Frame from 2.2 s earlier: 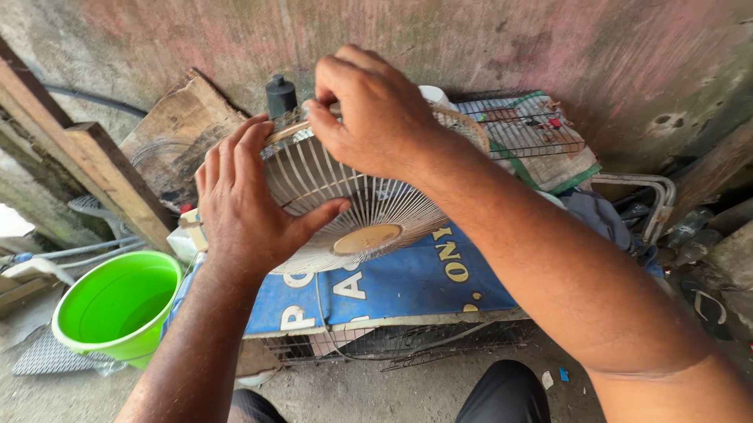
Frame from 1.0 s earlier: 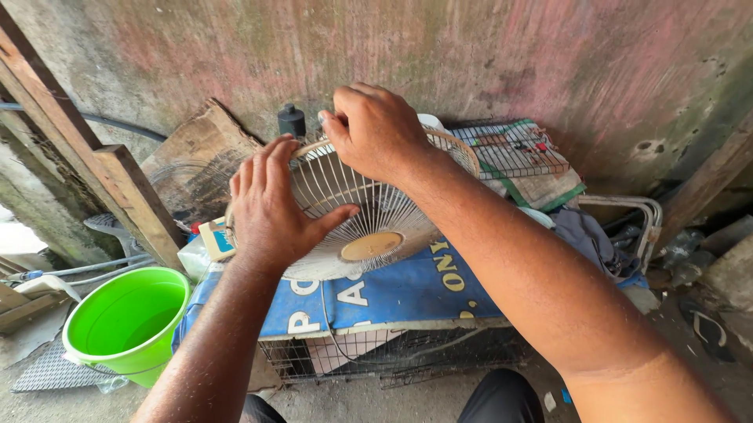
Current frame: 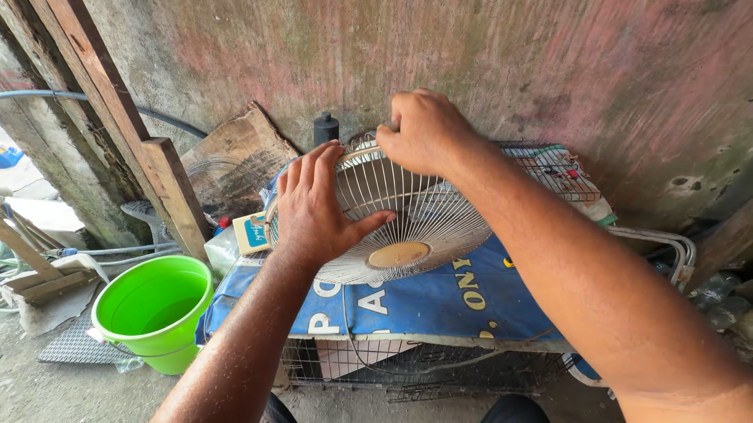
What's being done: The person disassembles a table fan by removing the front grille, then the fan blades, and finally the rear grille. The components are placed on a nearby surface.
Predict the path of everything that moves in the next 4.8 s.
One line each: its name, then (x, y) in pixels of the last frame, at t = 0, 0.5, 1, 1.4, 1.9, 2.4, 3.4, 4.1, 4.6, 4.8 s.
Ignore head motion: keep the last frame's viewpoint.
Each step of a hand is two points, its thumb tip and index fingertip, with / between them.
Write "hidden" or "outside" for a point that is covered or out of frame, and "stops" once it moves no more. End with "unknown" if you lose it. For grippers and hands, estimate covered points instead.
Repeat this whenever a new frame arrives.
left hand: (391, 217)/(338, 144) (406, 223)/(361, 135) (412, 219)/(368, 134) (412, 223)/(373, 131) (400, 222)/(358, 134) (398, 217)/(356, 133) (417, 121)/(370, 126) (408, 131)/(396, 125) (391, 142)/(362, 108) (390, 151)/(357, 110)
right hand: (381, 133)/(402, 128) (392, 135)/(410, 124) (404, 128)/(429, 145) (411, 125)/(424, 140) (401, 129)/(410, 125) (386, 127)/(403, 130) (383, 191)/(406, 116) (369, 182)/(404, 118) (392, 172)/(409, 102) (401, 155)/(411, 106)

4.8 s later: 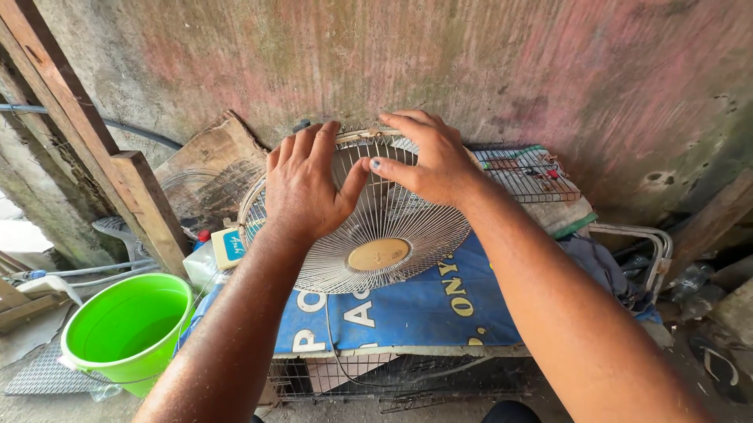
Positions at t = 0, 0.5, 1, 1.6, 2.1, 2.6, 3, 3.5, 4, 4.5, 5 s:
front wire grille with beige center cap: (374, 226) (375, 226) (374, 227) (371, 222) (371, 218) (367, 218) (371, 202) (379, 211) (386, 229) (384, 249) (386, 248)
table fan with gray blades and beige base: (362, 221) (366, 221) (359, 226) (354, 228) (357, 211) (361, 194) (365, 186) (367, 203) (380, 229) (380, 238) (378, 232)
left hand: (365, 163)/(330, 120) (377, 176)/(331, 122) (389, 187)/(331, 126) (381, 182)/(331, 121) (348, 194)/(296, 122) (275, 251)/(260, 211) (278, 212)/(268, 190) (286, 158)/(276, 182) (296, 187)/(297, 206) (281, 209)/(284, 216) (287, 227)/(288, 223)
right hand: (378, 165)/(387, 114) (364, 129)/(380, 125) (378, 121)/(383, 129) (375, 129)/(376, 88) (449, 212)/(464, 161) (454, 219)/(470, 168) (453, 208)/(470, 174) (462, 187)/(464, 206) (467, 201)/(474, 226) (473, 227)/(475, 226) (473, 239)/(475, 240)

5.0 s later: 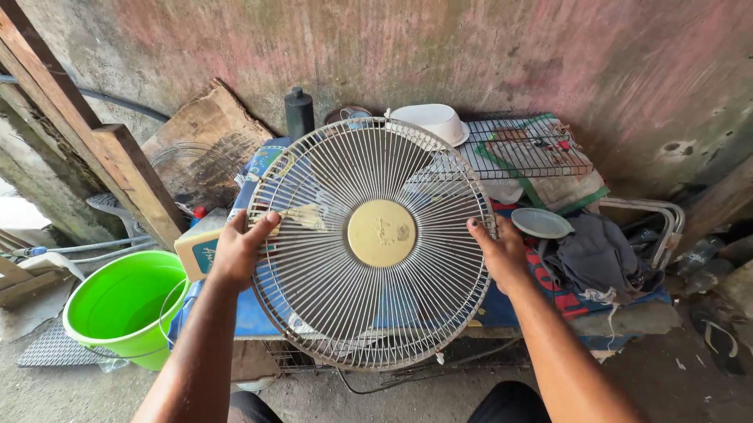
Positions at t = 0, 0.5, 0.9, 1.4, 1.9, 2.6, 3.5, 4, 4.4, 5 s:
front wire grille with beige center cap: (380, 235) (380, 245) (383, 258) (383, 263) (383, 264) (391, 245) (613, 221) (584, 277) (503, 278) (467, 266)
left hand: (271, 216)/(273, 210) (265, 228)/(269, 217) (270, 235)/(266, 221) (272, 243)/(255, 230) (270, 242)/(256, 234) (238, 226)/(230, 208) (444, 203)/(421, 136) (401, 200)/(428, 158) (353, 209)/(337, 153) (341, 242)/(340, 192)
right hand: (473, 222)/(475, 223) (472, 231)/(477, 217) (469, 237)/(479, 225) (470, 240)/(477, 226) (470, 238)/(474, 228) (510, 218)/(514, 203) outside outside/(745, 201) (675, 271)/(627, 239) (634, 270)/(584, 241)

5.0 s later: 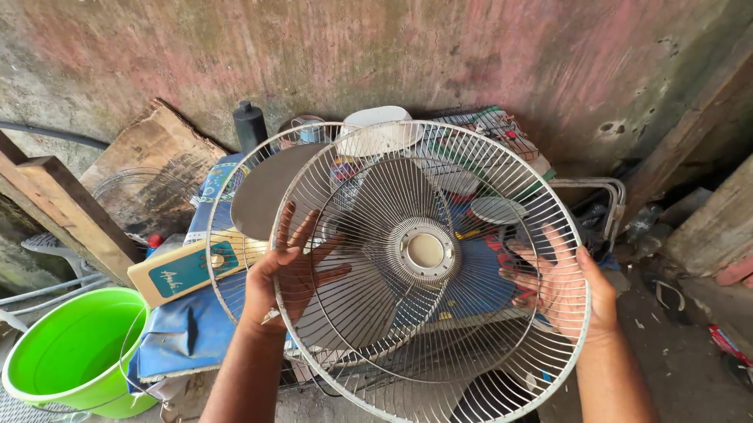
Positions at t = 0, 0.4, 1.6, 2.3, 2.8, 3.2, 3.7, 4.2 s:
front wire grille with beige center cap: (428, 261) (431, 256) (428, 207) (425, 212) (420, 216) (416, 212) (399, 210) (393, 206)
dark gray cloth: (551, 226) (551, 226) (551, 226) (551, 226) (551, 226) (551, 226) (555, 207) (560, 137)
small round pale dish: (498, 210) (498, 210) (492, 193) hidden hidden hidden hidden hidden
left hand: (296, 252)/(295, 200) (297, 250)/(312, 211) (280, 247)/(293, 209) (280, 250)/(293, 211) (284, 246)/(294, 213) (273, 250)/(286, 213) (259, 254)/(271, 218) (247, 261)/(262, 222)
right hand: (584, 247)/(539, 223) (589, 243)/(540, 217) (472, 213)/(497, 202) (451, 247)/(479, 219) (462, 283)/(487, 244) (463, 249)/(495, 206) (559, 216)/(580, 208) (587, 132)/(576, 121)

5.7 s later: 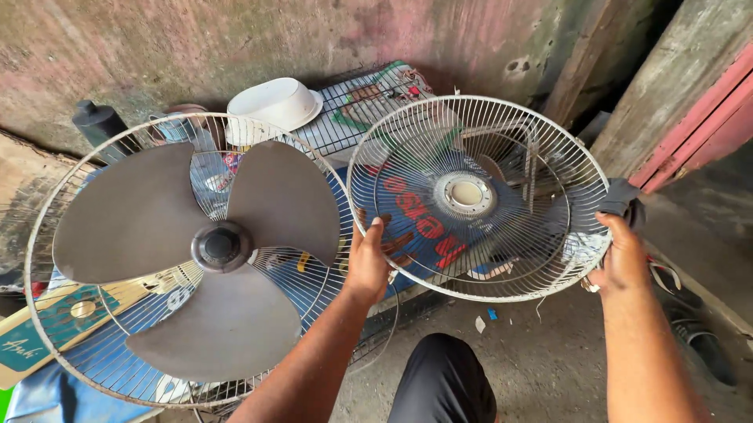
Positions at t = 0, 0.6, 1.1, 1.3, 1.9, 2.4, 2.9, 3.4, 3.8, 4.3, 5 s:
front wire grille with beige center cap: (473, 196) (455, 222) stops
dark gray cloth: (614, 217) (583, 226) (595, 247) (647, 280) (323, 291) (205, 304) outside outside outside (30, 250) outside
left hand: (377, 222)/(366, 207) (390, 252)/(369, 250) (389, 270)/(378, 256) (395, 289)/(398, 287) (305, 287)/(320, 246) (237, 358)/(226, 290) outside outside outside (5, 265)/outside (135, 341)/(120, 326)
right hand: (601, 214)/(592, 202) (558, 221)/(581, 209) (605, 238)/(626, 231) (679, 284)/(680, 270) (337, 352)/(331, 303) (264, 266)/(255, 234) outside (357, 356)/(347, 345) (393, 350)/(386, 343) (359, 336)/(352, 327) (231, 275)/(229, 238)

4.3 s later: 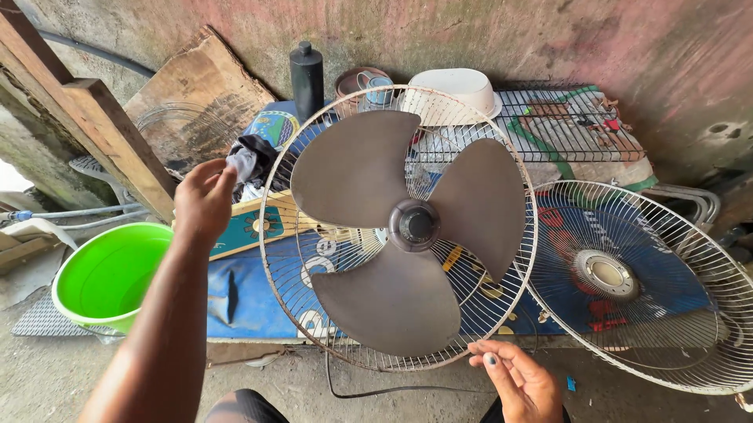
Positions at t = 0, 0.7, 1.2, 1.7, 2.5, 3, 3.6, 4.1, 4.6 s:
dark gray cloth: (253, 165) (240, 183) stops
left hand: (235, 170)/(228, 162) (330, 280)/(323, 261) (323, 282)/(323, 273) stops
right hand: (490, 358)/(480, 344) (428, 256)/(444, 222) (403, 240)/(419, 212) (397, 240)/(418, 216) (416, 248)/(406, 217) (405, 242)/(421, 200) (412, 242)/(411, 214) (402, 240)/(421, 213) (415, 245)/(402, 215)

